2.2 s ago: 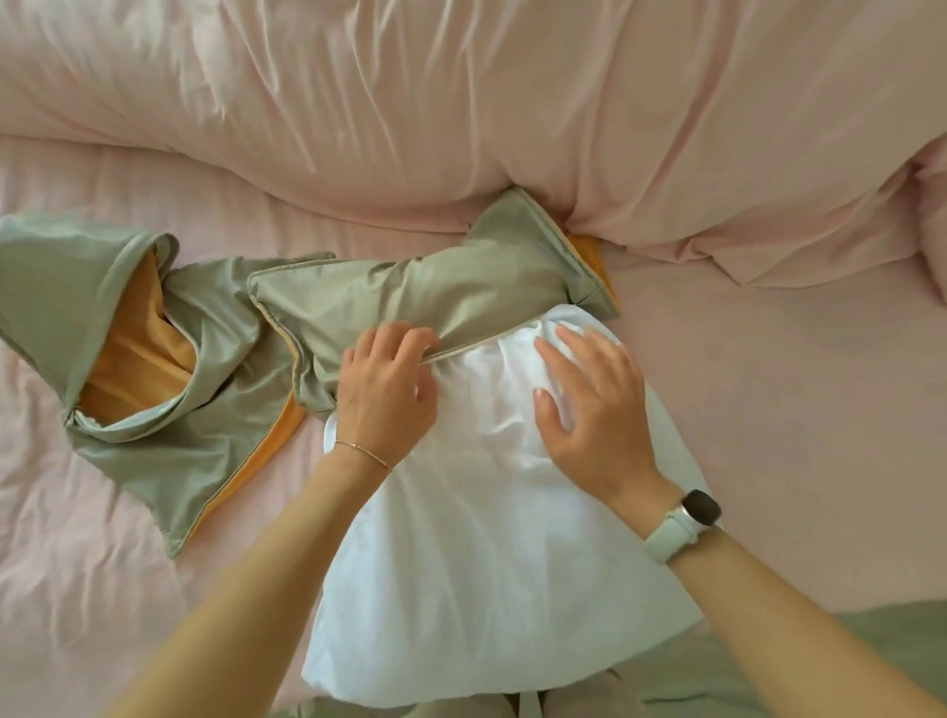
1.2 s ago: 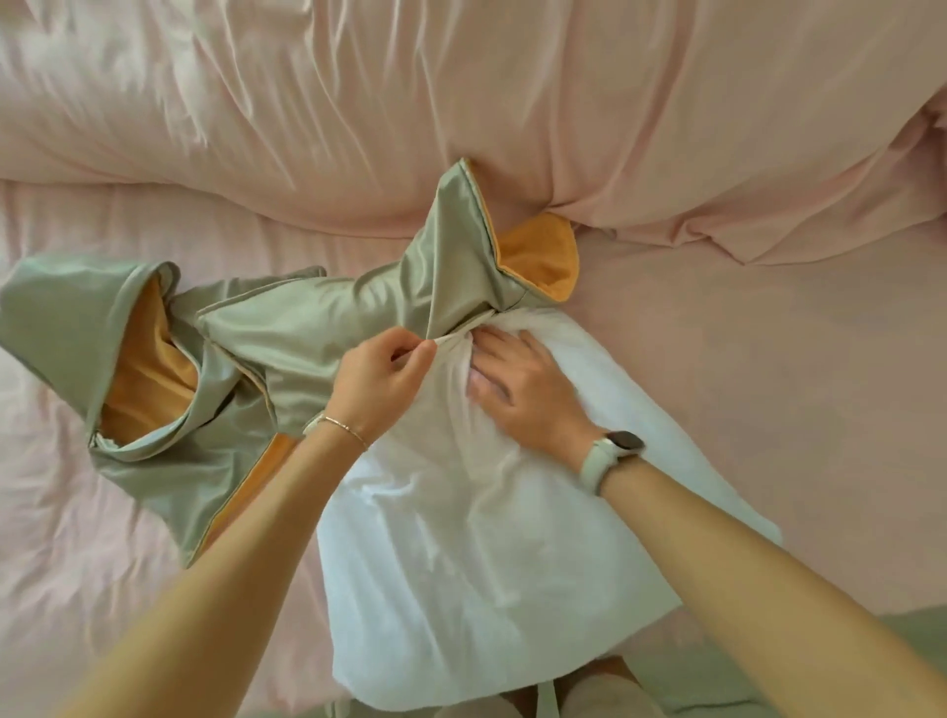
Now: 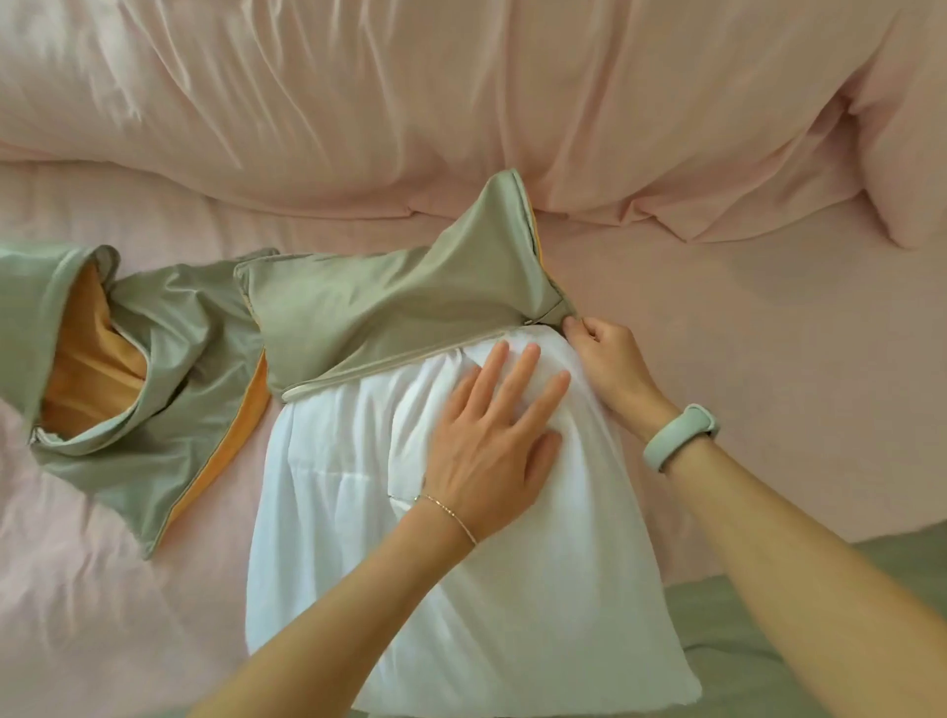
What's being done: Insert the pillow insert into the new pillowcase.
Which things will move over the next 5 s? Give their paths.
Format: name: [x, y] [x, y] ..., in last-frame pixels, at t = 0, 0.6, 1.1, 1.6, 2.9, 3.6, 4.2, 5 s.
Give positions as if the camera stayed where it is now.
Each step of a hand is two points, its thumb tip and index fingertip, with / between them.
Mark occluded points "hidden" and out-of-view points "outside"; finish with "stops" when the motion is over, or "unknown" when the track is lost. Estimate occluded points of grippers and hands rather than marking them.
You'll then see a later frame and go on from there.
white pillow insert: [466, 533] [467, 542] [466, 538] [493, 516] [502, 452] [485, 459] [577, 390] [657, 372]
green and orange pillowcase: [407, 303] [404, 308] [406, 315] [390, 296] [448, 207] [473, 168] [455, 33] [597, 121]
left hand: [539, 418]/[554, 371] [484, 421]/[492, 388] [299, 408]/[288, 384] [317, 417]/[293, 387] [401, 305]/[362, 272] [385, 258]/[392, 290] [462, 150]/[495, 103] [552, 226]/[519, 144]
right hand: [568, 319]/[583, 349] [573, 316]/[581, 351] [444, 424]/[430, 407] [379, 367]/[381, 350] [420, 313]/[435, 285] [392, 315]/[441, 299] [627, 210]/[649, 136] [633, 305]/[608, 262]

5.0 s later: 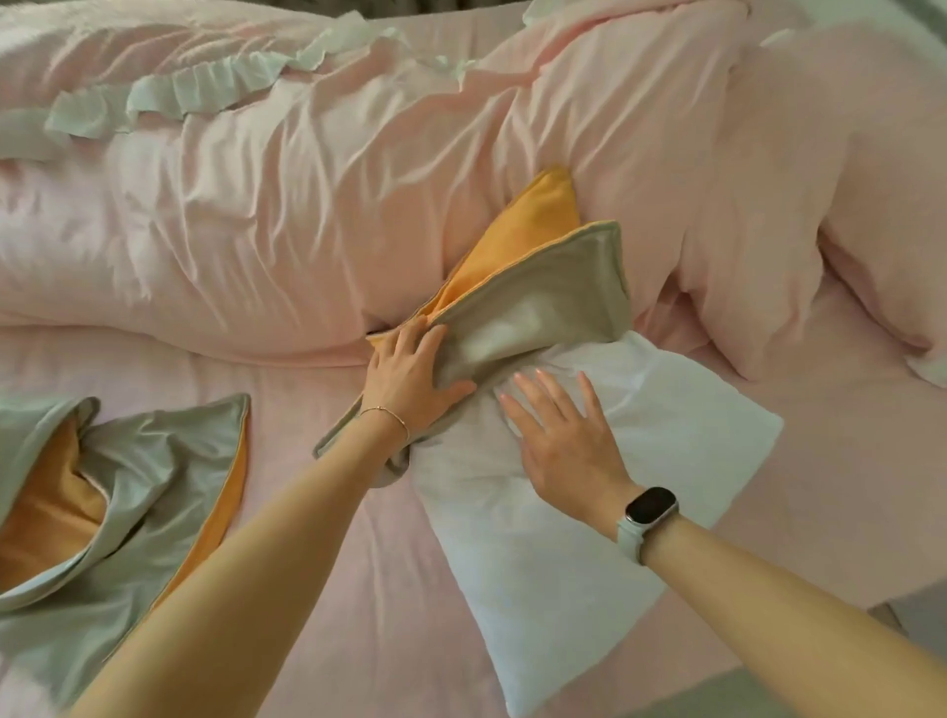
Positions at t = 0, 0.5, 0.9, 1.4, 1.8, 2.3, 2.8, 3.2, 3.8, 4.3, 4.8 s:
white pillow insert: [577, 489] [586, 494] [551, 507] [551, 507] [532, 482] [535, 474] [523, 509] [410, 596] [422, 584] [426, 578] [414, 601]
green and orange pillowcase: [496, 311] [500, 322] [482, 332] [374, 367] [384, 360] [383, 374] [385, 387] [345, 410] [333, 408] [336, 403] [344, 394]
left hand: [470, 380]/[444, 324] [456, 394]/[442, 388] [437, 376]/[436, 386] [356, 450]/[334, 424] [324, 454]/[318, 459] [335, 498]/[344, 506] [404, 532]/[380, 539] [244, 561]/[219, 561] [417, 506]/[407, 478] [394, 451]/[402, 438] [384, 384]/[387, 390]
right hand: [530, 438]/[514, 405] [510, 415]/[499, 388] [482, 370]/[484, 349] [400, 420]/[395, 382] [390, 566]/[363, 504] [371, 507]/[362, 470] [502, 404]/[527, 366] [468, 478]/[492, 476] [412, 428]/[401, 390] [427, 378]/[449, 373] [403, 478]/[391, 447]

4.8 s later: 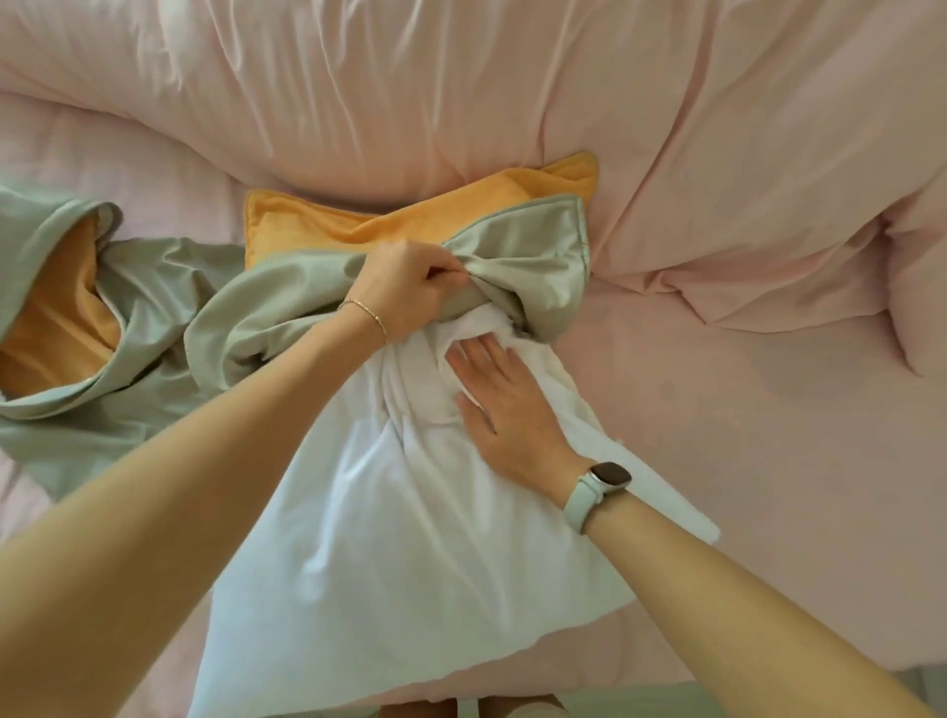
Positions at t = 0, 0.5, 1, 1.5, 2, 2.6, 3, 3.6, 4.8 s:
white pillow insert: [436, 518] [445, 509] [450, 483] [586, 359] [556, 367] [527, 352] [556, 337] [561, 340] [414, 497]
green and orange pillowcase: [407, 266] [416, 279] [402, 254] [299, 171] [205, 204] [176, 204] [233, 185] [256, 178] [56, 273]
left hand: [462, 265]/[463, 275] [480, 291]/[484, 294] [484, 259]/[466, 267] [277, 217]/[259, 237] [269, 244]/[252, 213] [142, 190]/[145, 190] [267, 219]/[264, 210] [288, 166]/[286, 176] [113, 387]/[102, 382]
right hand: [461, 391]/[450, 349] [580, 373]/[595, 346] [570, 324]/[561, 293] [410, 260]/[419, 198] [344, 274]/[325, 211] [317, 314]/[269, 240] [361, 278]/[315, 186] [344, 301]/[352, 241] [220, 459]/[227, 357]

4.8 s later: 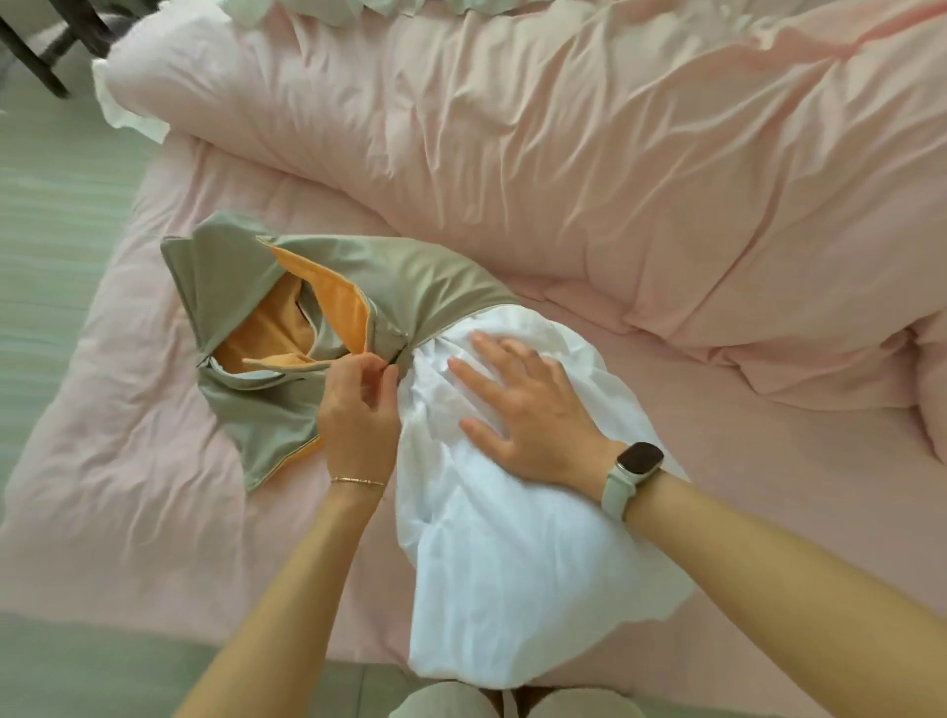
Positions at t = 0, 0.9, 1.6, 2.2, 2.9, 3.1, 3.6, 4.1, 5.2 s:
white pillow insert: [525, 489] [446, 541] [464, 541] [472, 549] [576, 557] [589, 549] [558, 534] [565, 540] [593, 528]
green and orange pillowcase: [377, 296] [353, 365] [348, 394] [368, 382] [520, 374] [531, 361] [514, 357] stops
left hand: [388, 368]/[382, 364] [358, 427]/[355, 425] [334, 491]/[334, 502] [451, 398]/[439, 403] [577, 415]/[584, 424] [563, 394]/[564, 397] [549, 379]/[558, 384] [583, 383]/[569, 394] [521, 403]/[517, 400]
right hand: [463, 418]/[453, 360] [418, 502]/[406, 452] [414, 511]/[398, 498] [532, 426]/[522, 428] [628, 464]/[631, 427] [604, 461]/[606, 416] [531, 416]/[524, 406] [605, 415]/[602, 406] [606, 435]/[592, 402]

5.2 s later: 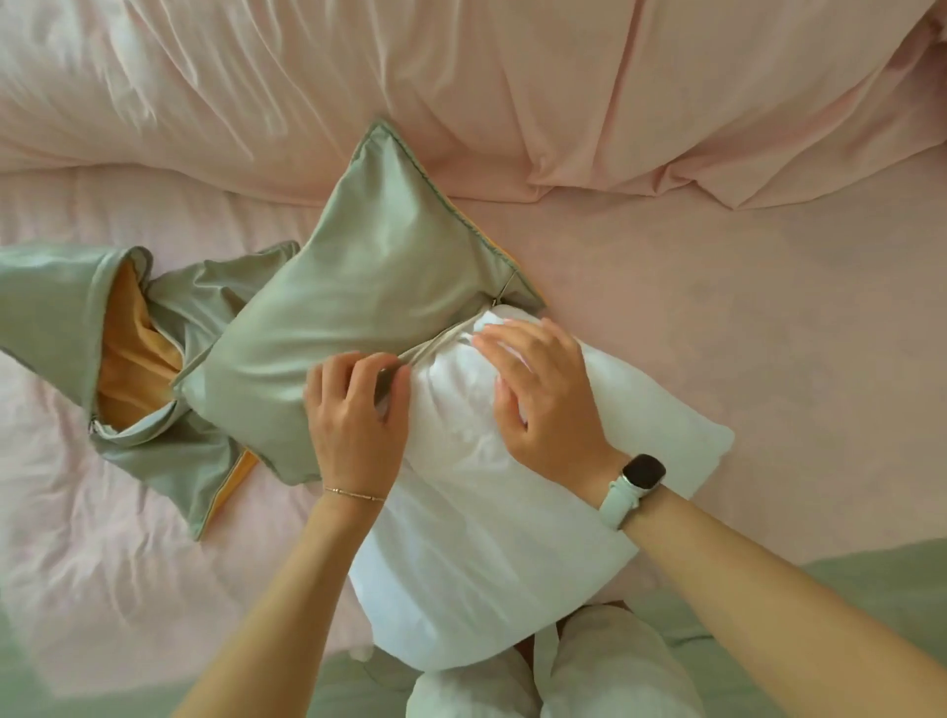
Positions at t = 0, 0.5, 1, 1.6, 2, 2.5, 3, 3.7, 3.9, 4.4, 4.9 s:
white pillow insert: [518, 489] [493, 483] [469, 435] [435, 517] [471, 511] [477, 518] [472, 527] [473, 517] [483, 510] [497, 498] [475, 518]
green and orange pillowcase: [363, 303] [339, 325] [294, 284] [329, 336] [317, 349] [354, 353] [351, 327] [361, 318] [367, 311] [361, 312] [338, 322]
left hand: [393, 362]/[388, 359] [323, 446]/[305, 442] [298, 353]/[301, 361] [343, 481]/[337, 492] [319, 467]/[322, 465] [365, 386]/[264, 312] [325, 297]/[277, 314] [402, 381]/[411, 377] [407, 371]/[409, 373] [391, 392]/[394, 398] [334, 451]/[317, 445]
right hand: [506, 365]/[478, 328] [396, 487]/[366, 445] [365, 370]/[352, 328] [417, 406]/[389, 379] [436, 351]/[455, 316] [445, 374]/[478, 299] [438, 342]/[495, 323] [474, 463]/[456, 410] [455, 475]/[437, 416] [453, 421]/[448, 389] [349, 425]/[331, 417]

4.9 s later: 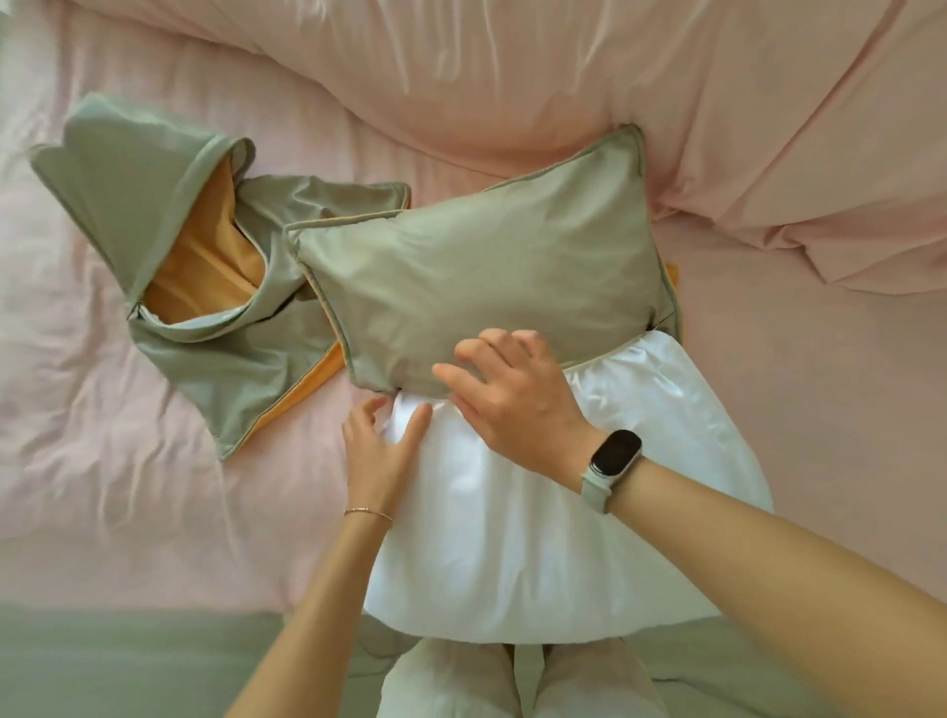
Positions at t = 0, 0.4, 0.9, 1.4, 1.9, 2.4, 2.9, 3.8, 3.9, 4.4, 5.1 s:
white pillow insert: [562, 503] [524, 492] [560, 450] [539, 442] [551, 439] [552, 439] [560, 434] [920, 427] outside [946, 521] [806, 496]
green and orange pillowcase: [488, 274] [473, 264] [518, 181] [528, 188] [527, 182] [531, 194] [547, 197] [701, 149] [713, 133] [696, 140] [699, 141]
left hand: [437, 402]/[398, 393] [407, 397]/[396, 364] [509, 299]/[510, 275] [454, 298]/[414, 288] [504, 339]/[509, 275] [425, 321]/[429, 296] [586, 288]/[593, 295] [655, 227]/[664, 222] [731, 188]/[727, 191] [701, 276]/[704, 256] [750, 220]/[706, 217]
right hand: [465, 379]/[450, 367] [459, 341]/[451, 346] [480, 274]/[474, 286] [489, 271]/[492, 279] [472, 232]/[473, 242] [544, 308]/[529, 298] [681, 319]/[671, 313] [752, 284]/[758, 244] [760, 310]/[736, 255] [831, 352]/[805, 259] [743, 347]/[780, 247]

